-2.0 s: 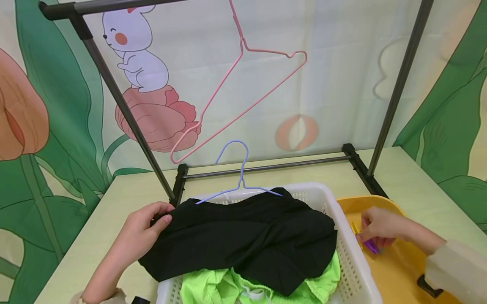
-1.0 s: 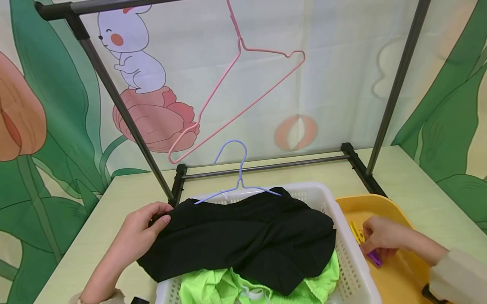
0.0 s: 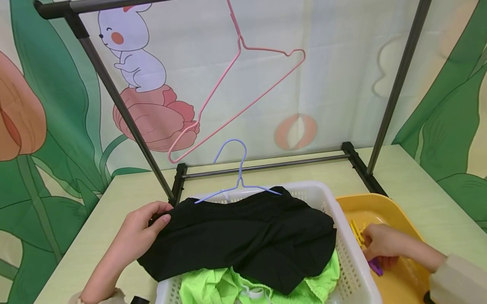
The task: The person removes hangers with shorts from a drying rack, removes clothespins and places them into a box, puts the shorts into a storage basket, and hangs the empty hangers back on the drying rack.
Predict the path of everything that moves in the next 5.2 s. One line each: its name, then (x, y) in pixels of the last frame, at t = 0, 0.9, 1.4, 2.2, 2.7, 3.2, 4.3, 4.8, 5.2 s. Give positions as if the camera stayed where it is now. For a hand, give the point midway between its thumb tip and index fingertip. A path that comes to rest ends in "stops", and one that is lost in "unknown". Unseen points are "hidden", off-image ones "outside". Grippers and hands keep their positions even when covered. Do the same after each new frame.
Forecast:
black shorts: (243, 236) (243, 235) (244, 235) (244, 235) (244, 234) (246, 234) (249, 235) (252, 240) (256, 244)
blue wire hanger: (240, 186) (240, 186) (242, 189) (242, 192) (245, 190) (243, 185) (243, 183) (247, 187) (250, 193)
left hand: (175, 206) (177, 207) (177, 209) (175, 211) (172, 212) (169, 211) (169, 210) (172, 214) (176, 218)
right hand: (346, 244) (343, 224) (334, 206) (310, 190) (295, 186) (288, 178) (290, 179) (297, 185) (299, 193)

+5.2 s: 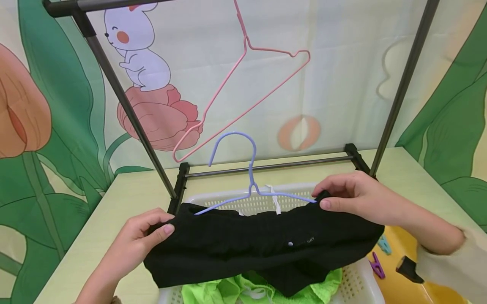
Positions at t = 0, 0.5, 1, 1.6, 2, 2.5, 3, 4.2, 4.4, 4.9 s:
blue wire hanger: (253, 193) (253, 198) (253, 198) (250, 195) (249, 190) (240, 192) (236, 190) (220, 189) (220, 188) (217, 186)
left hand: (180, 217) (191, 219) (197, 214) (201, 208) (205, 201) (213, 196) (212, 192) (198, 192) stops
right hand: (303, 194) (299, 202) (297, 202) (293, 199) (291, 195) (285, 194) (284, 194) (306, 193) (310, 194) (318, 195)

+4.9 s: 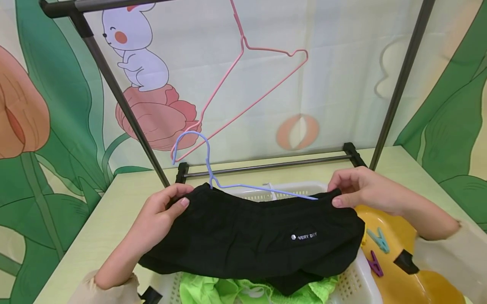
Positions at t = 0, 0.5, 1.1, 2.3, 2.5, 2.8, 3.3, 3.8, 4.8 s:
black shorts: (253, 239) (253, 237) (252, 235) (249, 239) (248, 241) (246, 245) (246, 248) stops
blue wire hanger: (215, 186) (214, 186) (210, 184) (202, 172) (202, 172) (208, 176) (218, 181) (228, 187) (229, 188)
left hand: (193, 190) (192, 190) (190, 189) (186, 184) (188, 185) (191, 186) (199, 189) (208, 193) (209, 193)
right hand: (316, 194) (317, 193) (319, 191) (319, 203) (315, 206) (307, 213) (297, 221) (291, 229) (314, 217)

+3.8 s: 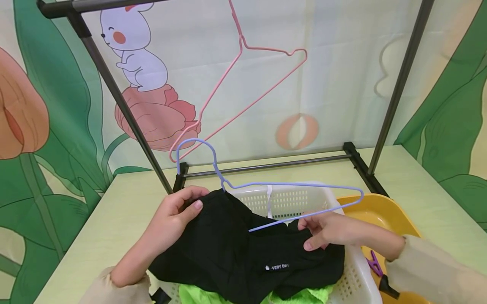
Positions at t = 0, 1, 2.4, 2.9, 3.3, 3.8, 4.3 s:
blue wire hanger: (228, 187) (228, 189) (234, 188) (239, 189) (242, 189) (251, 188) (265, 184)
left hand: (207, 193) (208, 193) (212, 193) (215, 192) (215, 193) (212, 196) (207, 203)
right hand: (291, 229) (313, 217) (307, 191) (304, 192) (307, 190) (315, 187) (327, 184)

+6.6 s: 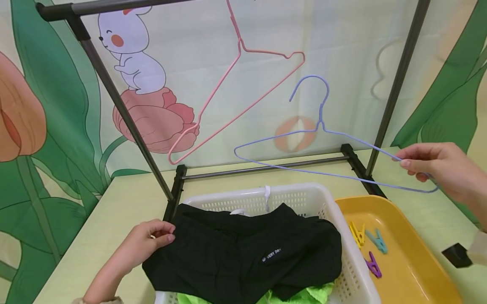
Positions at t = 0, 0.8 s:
blue wire hanger: (321, 131) (345, 98)
right hand: (374, 160) (389, 142)

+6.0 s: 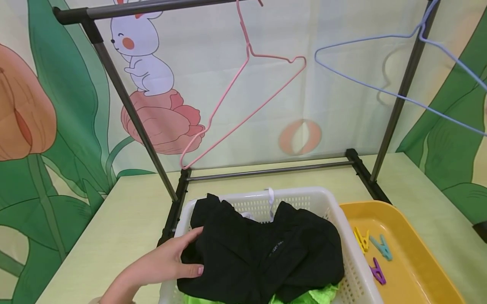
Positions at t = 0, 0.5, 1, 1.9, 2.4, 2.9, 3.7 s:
black shorts: (260, 252) (264, 253) (268, 254) (271, 254) (269, 254) stops
left hand: (205, 234) (219, 245) (223, 256) (226, 266) (222, 259) (209, 244) (207, 238)

